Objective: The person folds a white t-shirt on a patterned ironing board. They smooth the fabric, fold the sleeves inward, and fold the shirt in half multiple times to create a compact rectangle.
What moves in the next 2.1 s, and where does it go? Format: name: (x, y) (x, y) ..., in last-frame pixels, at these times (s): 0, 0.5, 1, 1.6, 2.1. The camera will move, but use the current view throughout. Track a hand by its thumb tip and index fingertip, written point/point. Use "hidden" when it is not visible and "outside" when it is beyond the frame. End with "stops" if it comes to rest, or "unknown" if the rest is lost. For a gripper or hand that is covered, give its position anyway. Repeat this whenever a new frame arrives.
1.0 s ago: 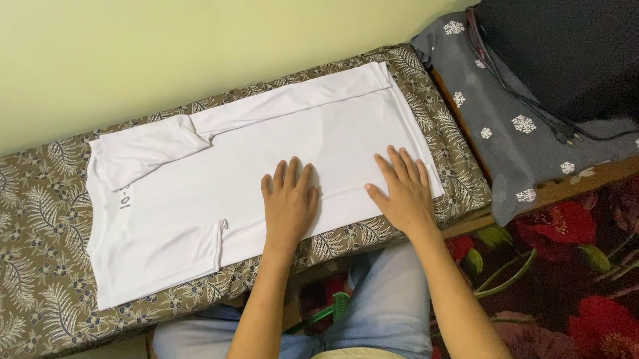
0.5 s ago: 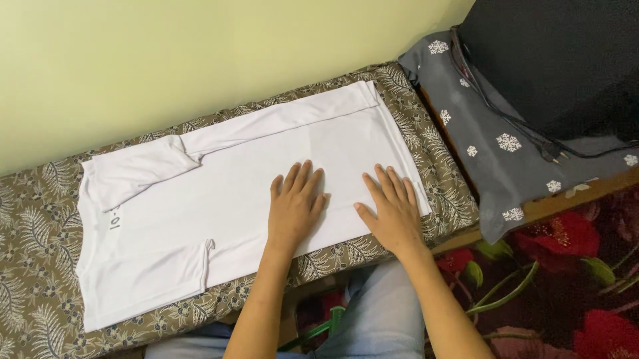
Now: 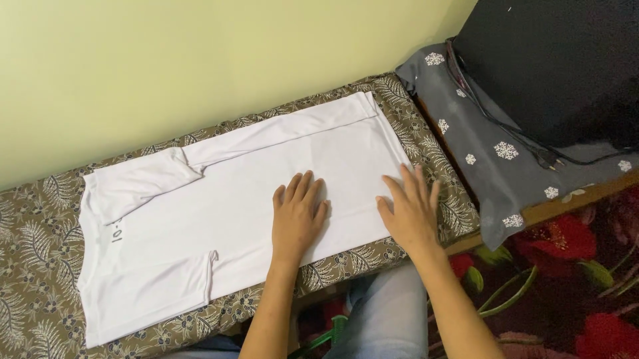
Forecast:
left hand: (326, 202)/(322, 180) (325, 203)/(322, 182) (324, 203)/(321, 183) (277, 218)/(280, 213) (260, 245)/(256, 233)
right hand: (377, 197)/(384, 177) (391, 198)/(394, 177) (356, 223)/(353, 196) (373, 217)/(365, 202) (299, 227)/(295, 207)

